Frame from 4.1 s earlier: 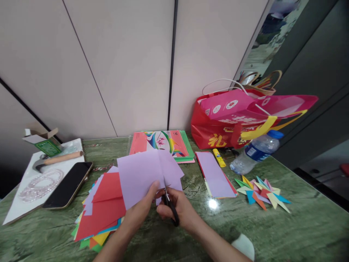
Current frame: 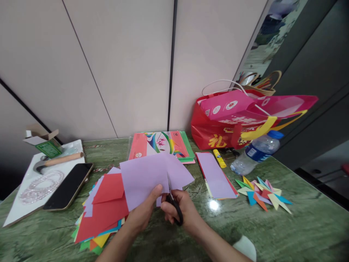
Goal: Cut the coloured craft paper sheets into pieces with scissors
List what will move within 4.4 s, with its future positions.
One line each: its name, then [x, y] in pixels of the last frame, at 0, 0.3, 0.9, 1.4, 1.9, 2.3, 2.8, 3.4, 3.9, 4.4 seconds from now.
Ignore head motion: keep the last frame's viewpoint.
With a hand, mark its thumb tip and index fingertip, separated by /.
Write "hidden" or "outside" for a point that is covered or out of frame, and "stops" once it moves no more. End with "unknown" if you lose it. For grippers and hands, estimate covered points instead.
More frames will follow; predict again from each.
black-handled scissors: [172, 198] [171, 200] [170, 193] [169, 199] [180, 190] [190, 180] [187, 183] [185, 186] [188, 190] [186, 187]
lilac paper sheet: [153, 178] [156, 176] [112, 175] [105, 204] stops
creased lilac paper sheet: hidden [166, 188] [166, 188] [166, 188] [165, 183] [165, 181] [163, 184] [164, 181] [164, 188] [163, 174]
left hand: [161, 185]/[161, 185] [162, 185]/[161, 187] [113, 179]/[109, 173] [103, 177]/[94, 168] [152, 190]/[152, 180] [157, 185]/[151, 181] [154, 183]/[147, 184] [158, 182]/[155, 188] [151, 182]/[154, 183] [138, 172]/[155, 170]
right hand: [161, 204]/[164, 206] [158, 207]/[161, 206] [169, 204]/[167, 190] [173, 203]/[166, 194] [173, 185]/[175, 182] [179, 177]/[186, 173] [173, 183]/[180, 178] [178, 181]/[178, 175] [185, 176]/[168, 179] [175, 184]/[179, 181]

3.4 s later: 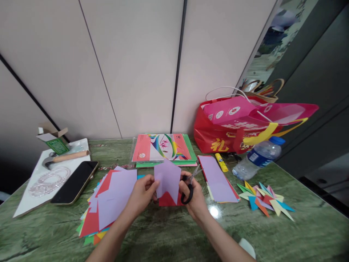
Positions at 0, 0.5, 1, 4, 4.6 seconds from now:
black-handled scissors: [188, 186] [191, 190] [189, 187] [169, 207] [168, 206]
creased lilac paper sheet: [167, 180] [168, 186] [167, 173] [151, 174] [151, 173]
left hand: [162, 181]/[159, 187] [156, 180]/[158, 182] [144, 170]/[160, 169] [161, 178]/[163, 182] [161, 179]/[164, 182]
right hand: [181, 181]/[181, 176] [188, 177]/[171, 179] [179, 184]/[182, 181] [158, 226]/[156, 205] [160, 217]/[157, 205]

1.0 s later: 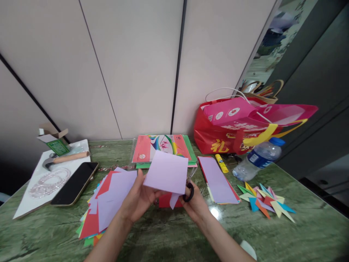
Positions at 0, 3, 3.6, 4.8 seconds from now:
black-handled scissors: [189, 188] [169, 209] [168, 207] [168, 206]
creased lilac paper sheet: [167, 175] [151, 175] stops
left hand: [144, 171]/[160, 170] [161, 180]/[163, 183] [161, 180]/[164, 183] [161, 179]/[167, 185]
right hand: [179, 185]/[182, 182] [158, 227]/[156, 206] [160, 219]/[157, 206] [158, 215]/[161, 211]

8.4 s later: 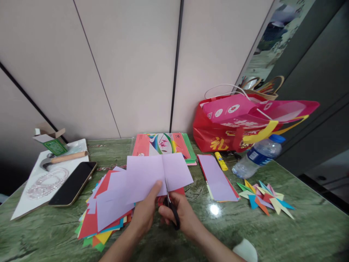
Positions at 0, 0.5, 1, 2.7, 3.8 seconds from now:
black-handled scissors: [171, 203] [171, 203] [174, 199] [183, 188] [169, 203]
creased lilac paper sheet: [157, 176] [145, 169] [132, 162] [160, 173] [151, 172]
right hand: [158, 210]/[161, 205] [159, 206]/[162, 207] [161, 204]/[165, 200] [176, 183]/[176, 181] [161, 214]/[157, 200]

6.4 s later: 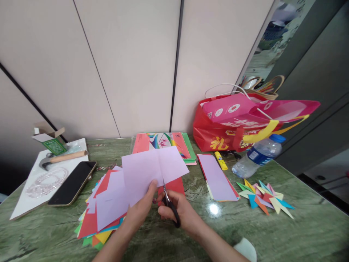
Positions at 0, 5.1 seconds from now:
black-handled scissors: [168, 200] [175, 200]
creased lilac paper sheet: [152, 172] [160, 176]
left hand: [154, 182]/[154, 185] [163, 188]/[157, 183]
right hand: [158, 211]/[159, 204] [163, 202]/[164, 197]

